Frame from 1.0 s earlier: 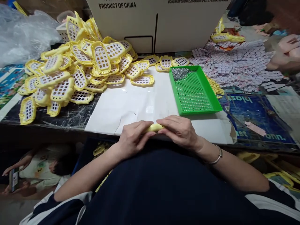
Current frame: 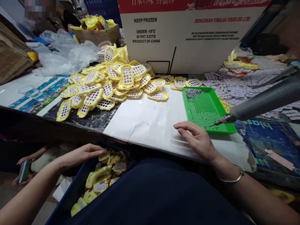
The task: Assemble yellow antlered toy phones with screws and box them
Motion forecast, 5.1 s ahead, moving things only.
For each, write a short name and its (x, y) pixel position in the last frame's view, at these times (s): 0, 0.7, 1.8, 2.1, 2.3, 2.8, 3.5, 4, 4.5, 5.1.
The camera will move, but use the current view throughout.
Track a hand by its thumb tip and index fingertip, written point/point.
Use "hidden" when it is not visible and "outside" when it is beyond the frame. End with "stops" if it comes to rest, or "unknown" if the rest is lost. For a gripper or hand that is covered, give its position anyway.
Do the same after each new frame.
yellow phone front shell: (158, 96) (163, 96) (154, 97) (158, 96) (161, 94) (166, 85) (171, 132) (166, 126) (168, 127) (166, 128)
white rubber keypad: hidden hidden hidden hidden hidden hidden (204, 128) (182, 119) (168, 124) (165, 126)
left hand: (111, 152)/(112, 153) (163, 97)/(163, 96) (160, 97)/(160, 97) (166, 98)/(163, 95) (167, 90)/(168, 91) (165, 83)/(169, 76) (159, 115)/(172, 115) (154, 111)/(168, 108) (158, 114)/(170, 110) (154, 114)/(168, 111)
right hand: (177, 128)/(173, 129) (216, 135)/(209, 136) (240, 127)/(241, 126) unknown

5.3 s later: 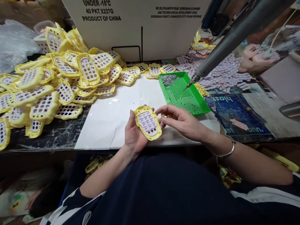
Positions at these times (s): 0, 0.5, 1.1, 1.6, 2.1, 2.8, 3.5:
yellow phone front shell: (148, 122) (145, 117) (144, 116) (145, 116) stops
white rubber keypad: (147, 121) (144, 117) stops
small yellow button strip: (166, 117) hidden hidden hidden (154, 126) stops
left hand: (132, 110)/(146, 103) (128, 109)/(140, 99) (124, 109)/(138, 98) (125, 108)/(140, 101) (128, 108)/(142, 99) (127, 108)/(139, 97) (129, 108)/(144, 101)
right hand: (160, 120)/(154, 114) (147, 119)/(148, 118) (152, 115)/(152, 113) (157, 133)/(153, 126) (154, 126)/(156, 125) (157, 126)/(152, 123) (156, 139)/(152, 129)

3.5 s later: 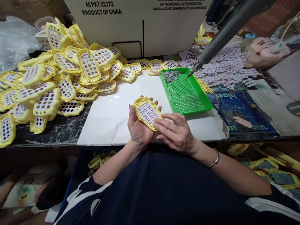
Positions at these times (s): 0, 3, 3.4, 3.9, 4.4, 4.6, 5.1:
yellow phone front shell: (148, 113) hidden (159, 120) (152, 122) (140, 122) (137, 121) (140, 125)
white rubber keypad: (147, 112) hidden (159, 119) (152, 121) (140, 120) (136, 120) (139, 124)
small yellow button strip: (154, 122) hidden (159, 130) (153, 133) (142, 132) (140, 132) hidden
antlered phone back shell with circuit board: hidden hidden (276, 149) (231, 134) (190, 118) (179, 123) (146, 113)
right hand: (158, 135)/(153, 126) (240, 150)/(240, 146) (280, 156)/(264, 153) (244, 145)/(227, 144) (190, 126)/(182, 135) (184, 127)/(177, 124) (148, 115)/(146, 102)

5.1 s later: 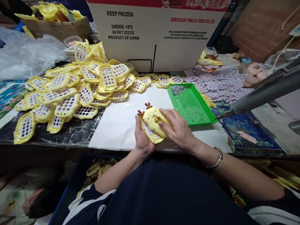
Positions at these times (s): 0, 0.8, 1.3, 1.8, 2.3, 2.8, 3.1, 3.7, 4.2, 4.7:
yellow phone front shell: (150, 133) (150, 127) (155, 125) (137, 129) (148, 140) (147, 138) (147, 137) (136, 137) (142, 133) (151, 127)
white rubber keypad: (149, 131) (149, 126) (154, 125) (137, 128) (148, 138) (147, 137) (147, 135) (137, 135) (142, 131) (150, 126)
small yellow button strip: hidden hidden hidden (142, 138) (149, 151) (149, 149) (148, 147) (137, 146) (143, 143) (155, 137)
antlered phone back shell with circuit board: (157, 121) (155, 119) (162, 116) (163, 128) (165, 134) (164, 133) (164, 133) (159, 134) (162, 129) (165, 117)
left hand: (138, 115)/(153, 110) (137, 116)/(154, 110) (139, 116)/(154, 110) (118, 119)/(135, 110) (136, 122)/(156, 120) (135, 121)/(154, 119) (135, 121)/(155, 120) (127, 123)/(145, 121) (131, 119)/(149, 116) (134, 116)/(152, 111)
right hand: (159, 123)/(157, 111) (155, 130)/(154, 111) (164, 119)/(159, 110) (171, 123)/(163, 121) (173, 122)/(169, 121) (167, 127)/(169, 128) (160, 123)/(161, 124) (164, 140)/(160, 135) (166, 127)/(158, 120) (164, 129)/(163, 111)

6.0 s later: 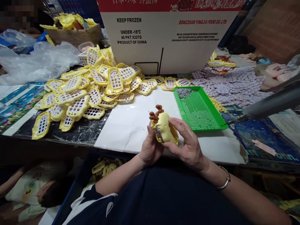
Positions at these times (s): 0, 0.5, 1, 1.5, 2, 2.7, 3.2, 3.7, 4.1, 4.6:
yellow phone front shell: (158, 134) (161, 136) (160, 135) (170, 146) (170, 148) (178, 141) (179, 137) (179, 136) (178, 154) (176, 162)
antlered phone back shell with circuit board: (166, 128) (163, 131) (161, 131) (172, 144) (172, 145) (182, 142) (183, 140) (183, 142) (180, 160) (178, 166)
left hand: (149, 119)/(162, 115) (147, 128)/(162, 117) (162, 135)/(157, 119) (167, 137)/(166, 127) (170, 143)/(169, 135) (181, 147)/(185, 137) (178, 146)/(181, 135) (177, 141)/(177, 138) (177, 159)/(176, 157) (177, 168)/(176, 166)
right hand: (165, 142)/(168, 119) (162, 144)/(163, 124) (161, 146)/(161, 130) (169, 130)/(167, 128) (175, 136)/(173, 135) (176, 140)/(180, 139) (182, 140)/(180, 130) (180, 134)/(181, 134) (179, 157)/(175, 151) (175, 162)/(176, 165)

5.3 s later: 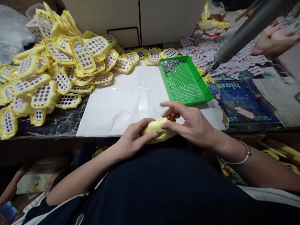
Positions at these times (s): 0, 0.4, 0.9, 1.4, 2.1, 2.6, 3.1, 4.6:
grey electric screwdriver: (246, 32) (246, 32) (246, 32) (246, 32) (246, 32) (246, 32) (246, 32) outside
yellow phone front shell: (157, 127) (143, 113) (140, 114) (137, 124) (135, 116) (83, 101) (99, 112) (164, 122)
antlered phone back shell with circuit board: (157, 131) (142, 117) (140, 118) (137, 126) (136, 120) (83, 101) (98, 110) (164, 122)
left hand: (156, 133)/(155, 123) (147, 125)/(140, 111) (137, 124)/(133, 112) (139, 129)/(140, 122) (126, 125)/(120, 119) (88, 99)/(90, 85) (86, 101)/(100, 97) (169, 109)/(170, 108)
right hand: (163, 122)/(161, 108) (152, 121)/(150, 116) (146, 122)/(146, 117) (137, 127)/(137, 124) (147, 117)/(145, 114) (109, 95)/(114, 101) (128, 112)/(127, 114) unknown

